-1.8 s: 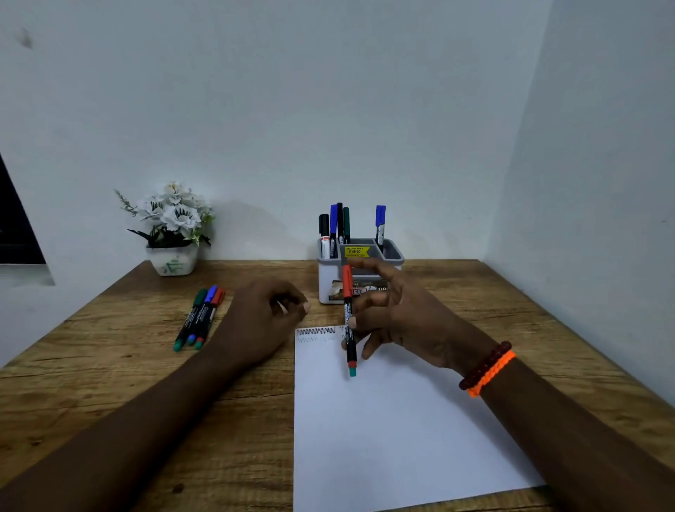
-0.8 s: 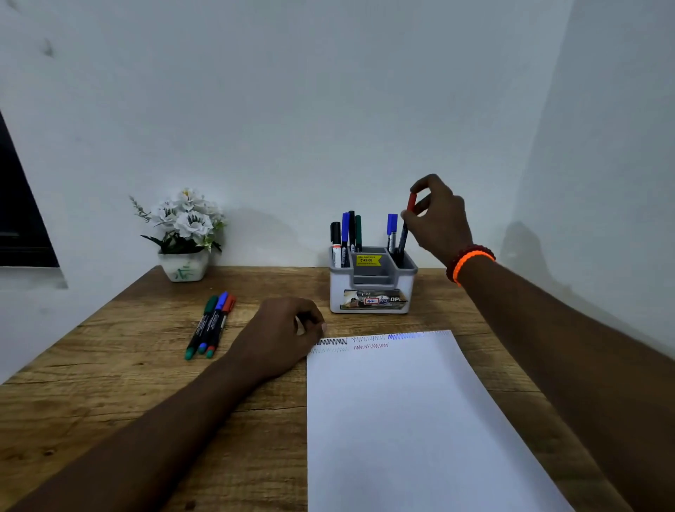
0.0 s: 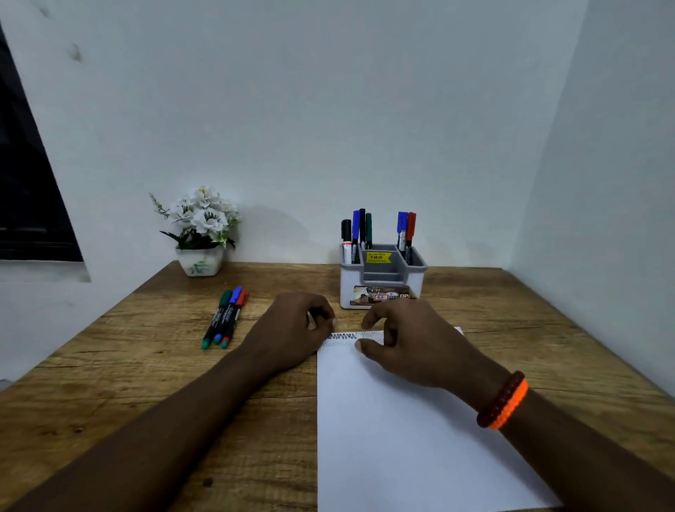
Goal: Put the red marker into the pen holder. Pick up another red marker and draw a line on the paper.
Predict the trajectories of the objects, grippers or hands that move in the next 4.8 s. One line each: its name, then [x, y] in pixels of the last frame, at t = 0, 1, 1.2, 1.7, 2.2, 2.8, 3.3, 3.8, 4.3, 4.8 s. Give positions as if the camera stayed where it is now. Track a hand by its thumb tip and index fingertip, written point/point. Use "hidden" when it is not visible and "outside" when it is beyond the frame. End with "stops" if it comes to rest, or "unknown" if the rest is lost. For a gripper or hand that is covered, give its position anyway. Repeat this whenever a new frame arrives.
red marker: [234, 320] [234, 320] [247, 301] [309, 305] [359, 307] [364, 308] [397, 291] [458, 307] [452, 313] [449, 312]
red marker cap: [243, 300] [243, 300] [259, 298] [311, 262] [340, 295] [336, 295] [301, 316] [340, 328] stops
left hand: [332, 322]/[335, 320] [258, 300]/[246, 299] [266, 296]/[253, 296] [312, 272]/[318, 281] [349, 307]/[355, 304] [348, 301]/[356, 305] [304, 284]/[319, 292] [365, 336]/[364, 326] [368, 342]/[368, 331] [368, 342]/[368, 330]
right hand: [356, 340]/[364, 327] [357, 349]/[364, 340] [357, 349]/[364, 340] [362, 312]/[373, 332] [363, 305]/[356, 313] [365, 307]/[355, 313] [399, 285]/[384, 280] [415, 280]/[416, 303] [417, 321]/[416, 333] [408, 322]/[418, 334]

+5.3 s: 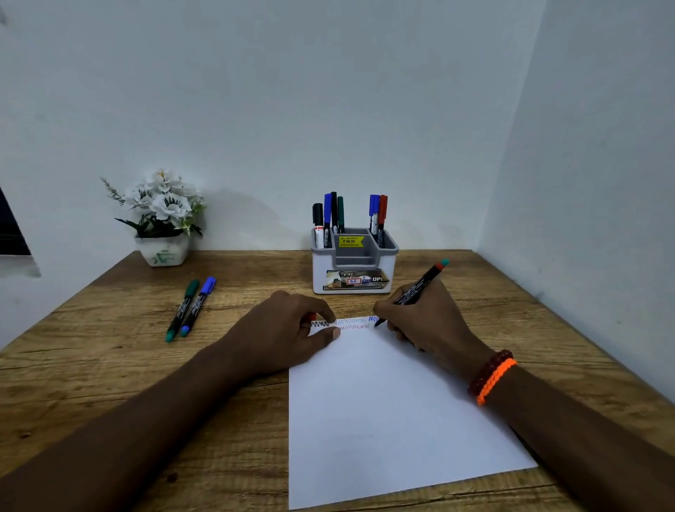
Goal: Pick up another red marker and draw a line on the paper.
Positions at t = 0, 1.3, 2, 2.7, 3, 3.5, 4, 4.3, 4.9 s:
red marker: [413, 291] [421, 289] [415, 291] [418, 289] [419, 289] [420, 288] [423, 289] stops
right hand: [379, 307]/[388, 318] [388, 298]/[390, 312] [379, 307]/[389, 314] [380, 305]/[393, 313] [381, 304]/[393, 310] [383, 303]/[397, 311] [385, 302]/[400, 308] [387, 301]/[402, 310] [391, 301]/[406, 309]

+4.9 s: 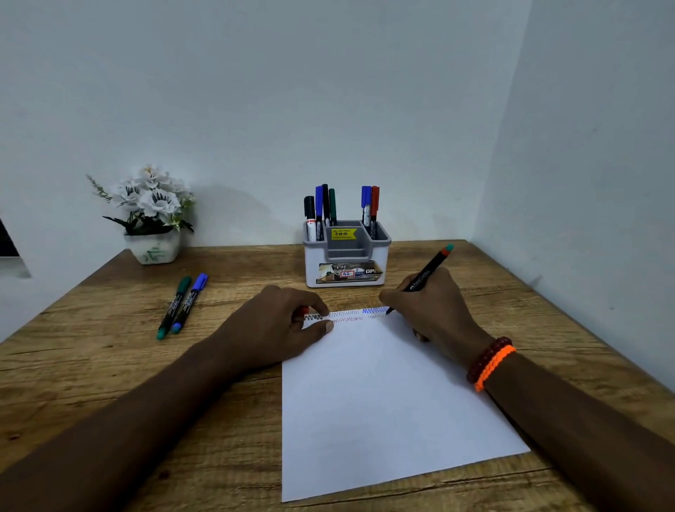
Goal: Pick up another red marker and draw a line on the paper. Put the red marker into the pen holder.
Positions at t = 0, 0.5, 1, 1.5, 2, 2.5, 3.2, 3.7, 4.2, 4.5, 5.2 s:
red marker: [421, 278] [424, 278] [426, 277] [430, 276] [432, 276] [434, 275] [446, 258] [405, 272] [379, 287] [384, 288] [354, 312]
red marker cap: [303, 310] [304, 310] [303, 310] [305, 310] [304, 311] [303, 311] [308, 274] [333, 296] [341, 299] [347, 301] [319, 283]
left hand: [333, 320]/[331, 308] [333, 319]/[332, 308] [333, 319]/[332, 308] [333, 319]/[332, 307] [332, 320]/[331, 309] [333, 320]/[332, 308] [320, 278]/[330, 269] [334, 309]/[334, 286] [341, 310]/[342, 289] [343, 307]/[347, 291] [317, 282]/[324, 270]
right hand: [384, 293]/[399, 301] [387, 292]/[403, 301] [391, 293]/[405, 302] [392, 290]/[409, 296] [394, 289]/[413, 298] [397, 288]/[413, 297] [411, 260]/[403, 269] [391, 274]/[382, 279] [361, 288]/[365, 296] [363, 295]/[364, 300] [363, 320]/[348, 309]

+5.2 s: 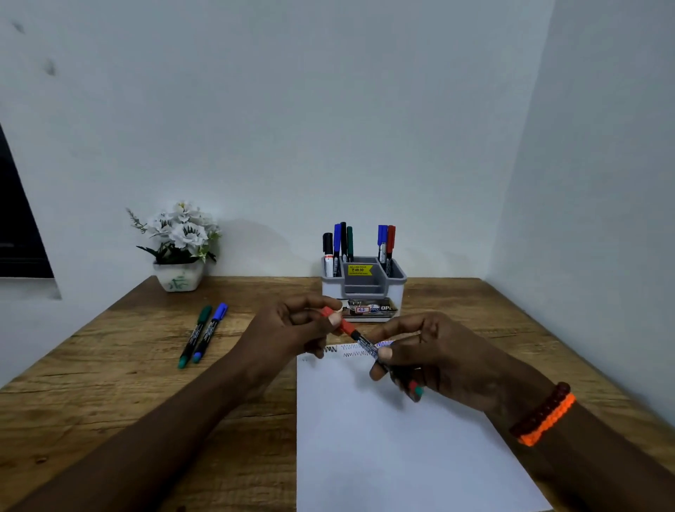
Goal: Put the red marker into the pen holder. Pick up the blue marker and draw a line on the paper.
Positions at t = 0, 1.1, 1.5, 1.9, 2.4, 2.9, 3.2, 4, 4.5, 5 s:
red marker: [371, 350] [340, 234] [335, 251] stops
red marker cap: [337, 320] [341, 209] [334, 237] stops
blue marker: [209, 334] [209, 334] [209, 334] [226, 324] [247, 312] [311, 332] [347, 336] [348, 330] [427, 316] [468, 319]
blue marker cap: [219, 312] [219, 312] [219, 312] [233, 311] [250, 310] [303, 293] [323, 303] [323, 315] [289, 306] [333, 357]
left hand: [336, 318]/[342, 306] [320, 328]/[320, 333] [320, 327]/[321, 330] [249, 305]/[245, 309] [243, 312]/[233, 316] [296, 291]/[307, 303] [320, 303]/[327, 311] [331, 305]/[333, 315] [302, 297]/[310, 304] [369, 365]/[366, 336]
right hand: [380, 359]/[365, 347] [340, 225]/[343, 202] [335, 243]/[341, 219] [345, 358]/[363, 369] [340, 360]/[359, 370] [345, 315]/[347, 333] [345, 317]/[341, 328] [345, 322]/[332, 325] [424, 287]/[405, 280] [434, 312]/[426, 323]

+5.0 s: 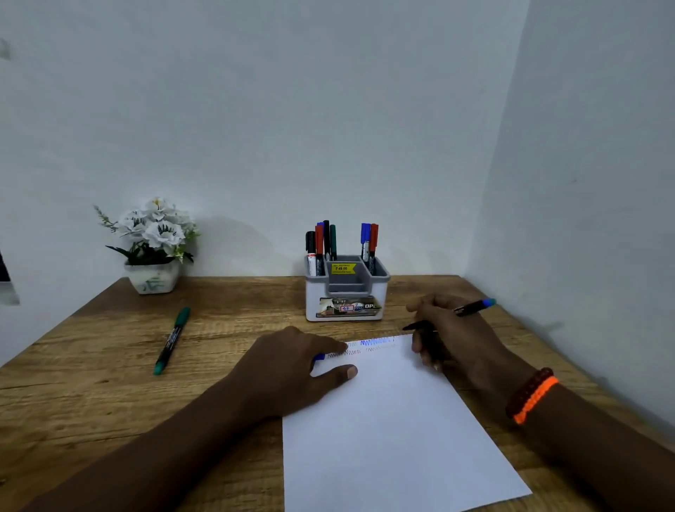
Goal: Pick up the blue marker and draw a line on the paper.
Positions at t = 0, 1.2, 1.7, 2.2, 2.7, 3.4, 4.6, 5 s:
blue marker: [450, 315] [435, 316] [437, 315] [439, 314] [441, 312] [445, 312] [451, 312] [461, 310]
left hand: [355, 364]/[351, 335] [353, 363]/[350, 332] [352, 365]/[350, 332] [353, 365]/[351, 333] [359, 374]/[350, 336] stops
right hand: [417, 309]/[410, 320] [406, 333]/[410, 342] [407, 332]/[412, 343] [407, 329]/[413, 338] [409, 328]/[415, 337] [413, 326]/[421, 334] [416, 324]/[427, 330] [427, 319]/[428, 332]

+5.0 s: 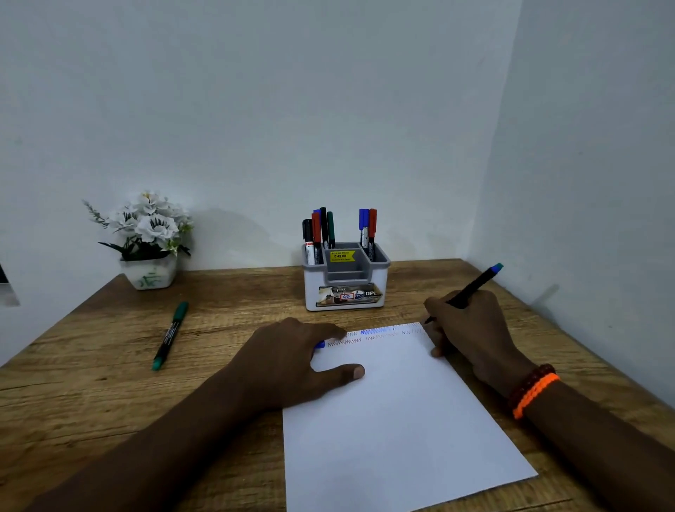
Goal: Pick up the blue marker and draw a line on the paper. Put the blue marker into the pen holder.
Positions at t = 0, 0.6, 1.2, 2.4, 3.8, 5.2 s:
blue marker: [464, 293] [439, 293] [384, 291] [369, 298] [368, 305] [337, 235]
blue marker cap: [320, 344] [315, 347] [316, 329] [319, 300] [365, 266] [335, 225]
left hand: [360, 366]/[349, 323] [318, 321]/[316, 334] [312, 305]/[307, 313] [302, 300]/[306, 296] [325, 332]/[322, 313] [334, 340]/[331, 328]
right hand: [429, 304]/[430, 317] [413, 292]/[395, 304] [367, 297]/[357, 297] [374, 296]/[373, 299] [362, 307]/[365, 287] [354, 209]/[342, 191]

